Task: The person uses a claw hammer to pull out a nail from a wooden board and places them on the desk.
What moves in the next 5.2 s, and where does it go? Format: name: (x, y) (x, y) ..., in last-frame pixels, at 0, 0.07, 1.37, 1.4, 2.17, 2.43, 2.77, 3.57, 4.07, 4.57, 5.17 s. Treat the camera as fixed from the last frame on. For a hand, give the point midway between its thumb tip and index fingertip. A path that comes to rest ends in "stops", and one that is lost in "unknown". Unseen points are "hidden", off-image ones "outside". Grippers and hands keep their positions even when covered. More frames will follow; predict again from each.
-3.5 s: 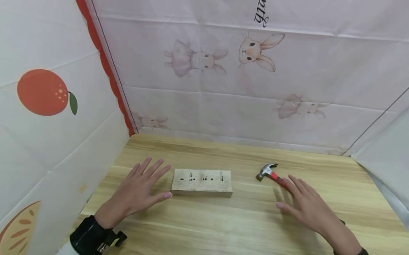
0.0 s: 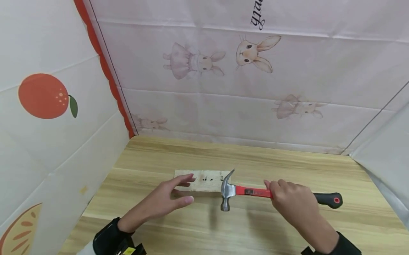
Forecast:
red and black claw hammer: (273, 194) (271, 196) (258, 204) (258, 204) (260, 201) (259, 202) (261, 203) (270, 207) (279, 209) (283, 210) (281, 204)
left hand: (191, 185) (194, 186) (213, 209) (213, 209) (211, 206) (212, 208) (213, 208) (217, 222) (207, 201) (190, 176) (190, 181)
right hand: (271, 190) (268, 191) (247, 202) (245, 203) (227, 225) (234, 202) (245, 186) (274, 195) (277, 201) (280, 204) (277, 199)

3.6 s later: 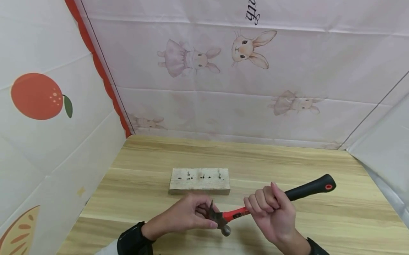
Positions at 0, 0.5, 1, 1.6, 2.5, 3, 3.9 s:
red and black claw hammer: (266, 205) (275, 207) (279, 208) (277, 202) (239, 154) (228, 152) (229, 151)
left hand: (214, 221) (204, 199) (188, 175) (187, 180) stops
right hand: (271, 192) (274, 199) (277, 201) (274, 196) (226, 152) (216, 151) (217, 150)

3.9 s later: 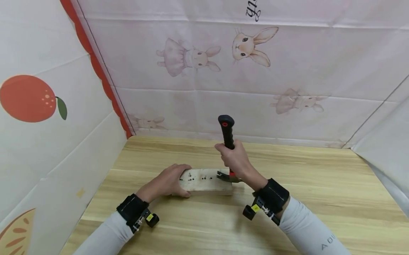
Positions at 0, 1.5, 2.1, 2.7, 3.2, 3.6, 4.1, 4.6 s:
red and black claw hammer: (231, 152) (262, 161) (263, 162) (258, 165) (259, 167) (260, 169) (264, 169) (264, 170)
thin metal nail: (220, 175) (224, 176) (222, 178) (216, 180) (215, 183) (211, 176) (195, 185) (193, 204)
left hand: (189, 182) (189, 181) (204, 177) (212, 186) (212, 188) (208, 181) (190, 191) (184, 210)
right hand: (218, 151) (260, 154) (260, 157) (256, 160) (256, 164) (257, 166) stops

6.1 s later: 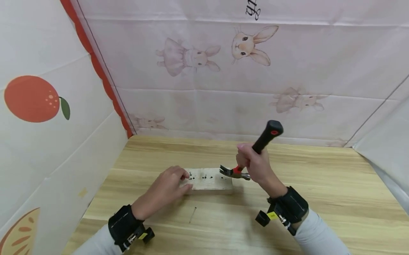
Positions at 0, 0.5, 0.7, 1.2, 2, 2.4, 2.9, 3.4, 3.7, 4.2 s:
red and black claw hammer: (251, 155) (226, 147) (219, 147) (207, 149) (207, 150) (213, 148) (220, 148) (226, 148) (228, 148) (236, 147)
right hand: (241, 152) (214, 149) (207, 150) (196, 152) (195, 153) (201, 151) (210, 150) (216, 149) (218, 149) (226, 147)

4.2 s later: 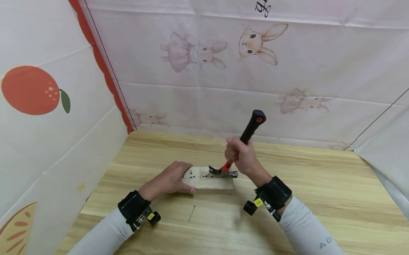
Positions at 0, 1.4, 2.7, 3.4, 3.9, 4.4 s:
red and black claw hammer: (240, 147) (248, 149) (247, 155) (248, 158) stops
thin metal nail: (208, 172) (207, 173) (207, 174) (182, 190) hidden hidden
left hand: (191, 177) (194, 172) (203, 177) (177, 196) (173, 204) (174, 207)
right hand: (230, 146) (242, 147) (240, 154) (240, 157) stops

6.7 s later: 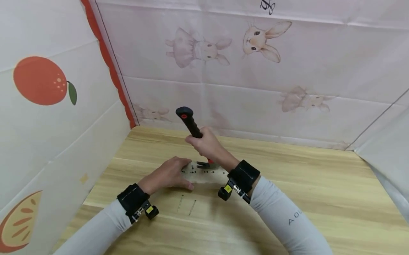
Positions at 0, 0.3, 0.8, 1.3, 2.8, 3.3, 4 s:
red and black claw hammer: (199, 140) (195, 141) (189, 142) (195, 139) (208, 139) (216, 137) (227, 138)
right hand: (188, 143) (185, 144) (180, 145) (184, 142) (198, 139) (207, 138) (220, 138)

